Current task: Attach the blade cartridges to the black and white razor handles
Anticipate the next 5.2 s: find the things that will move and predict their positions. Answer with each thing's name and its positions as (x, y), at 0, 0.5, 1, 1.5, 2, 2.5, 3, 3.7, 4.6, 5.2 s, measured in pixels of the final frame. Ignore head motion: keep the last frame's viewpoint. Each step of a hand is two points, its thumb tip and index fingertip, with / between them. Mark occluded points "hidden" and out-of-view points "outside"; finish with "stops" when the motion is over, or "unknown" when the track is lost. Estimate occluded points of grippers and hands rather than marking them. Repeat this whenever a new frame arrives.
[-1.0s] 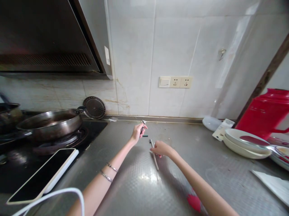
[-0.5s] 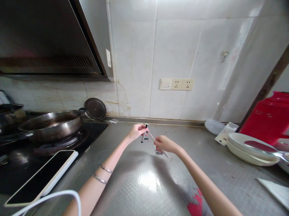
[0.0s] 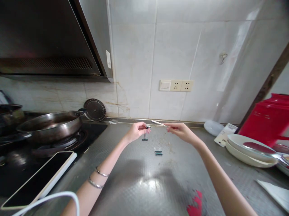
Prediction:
black and white razor handle: (146, 131) (148, 133) (150, 134) (149, 134) (148, 134) (149, 132) (149, 134) (148, 132) (150, 133) (151, 135)
white toothbrush: (166, 125) (163, 131) (164, 130) (162, 130) (162, 131) (164, 128) (164, 128) (167, 129) (168, 128) (166, 129)
left hand: (150, 131)/(149, 130) (151, 136)/(150, 134) (151, 136)/(150, 135) (151, 135)/(150, 134) (150, 136)/(150, 135) (151, 135)/(149, 134) (150, 136)/(149, 134) (150, 135)/(149, 134) (152, 136)/(151, 135) (153, 138)/(152, 137)

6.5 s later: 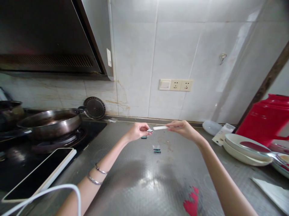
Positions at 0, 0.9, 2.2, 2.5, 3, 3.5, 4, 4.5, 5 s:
black and white razor handle: (148, 132) (148, 133) (147, 127) (148, 128) (147, 127) (148, 127) (149, 126) (152, 127) (153, 128)
white toothbrush: (168, 127) (160, 130) (156, 149) (157, 148) (159, 148) (159, 146) (162, 140) (161, 143) (156, 145)
left hand: (152, 135)/(150, 133) (152, 129)/(149, 130) (152, 127)/(150, 130) (152, 128)/(151, 130) (152, 128)/(151, 130) (153, 128)/(151, 130) (151, 126)/(153, 130) (153, 128)/(155, 131) (155, 129)/(156, 131)
right hand: (169, 130)/(165, 127) (159, 125)/(155, 127) (157, 138)/(154, 143) (158, 137)/(157, 145) (158, 138)/(158, 146) (158, 136)/(158, 145) (162, 132)/(161, 138) (160, 135)/(159, 141) (158, 137)/(159, 144)

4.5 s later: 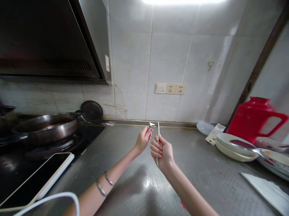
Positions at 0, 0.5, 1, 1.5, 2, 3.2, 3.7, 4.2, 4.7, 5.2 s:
black and white razor handle: (150, 129) (151, 129) (150, 129) (151, 130) (151, 129) (147, 132) (147, 130) (148, 130) (150, 136) (148, 136)
white toothbrush: (158, 143) (155, 146) (153, 147) (157, 143) (154, 148) (167, 116) (166, 124) (164, 128) stops
right hand: (157, 136)/(157, 142) (156, 137)/(157, 144) (155, 136)/(154, 144) (156, 136)/(157, 143) (156, 137)/(156, 145) (167, 115)/(164, 116) (163, 123)/(167, 130) (161, 127)/(165, 133) stops

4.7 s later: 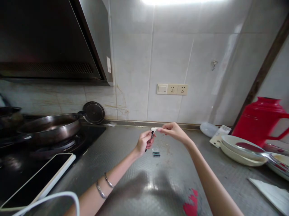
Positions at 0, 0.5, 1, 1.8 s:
black and white razor handle: (150, 138) (149, 138) (149, 137) (148, 133)
right hand: (160, 131)/(163, 135) (161, 131)/(164, 135) (164, 129)/(168, 134) (159, 123)/(157, 128)

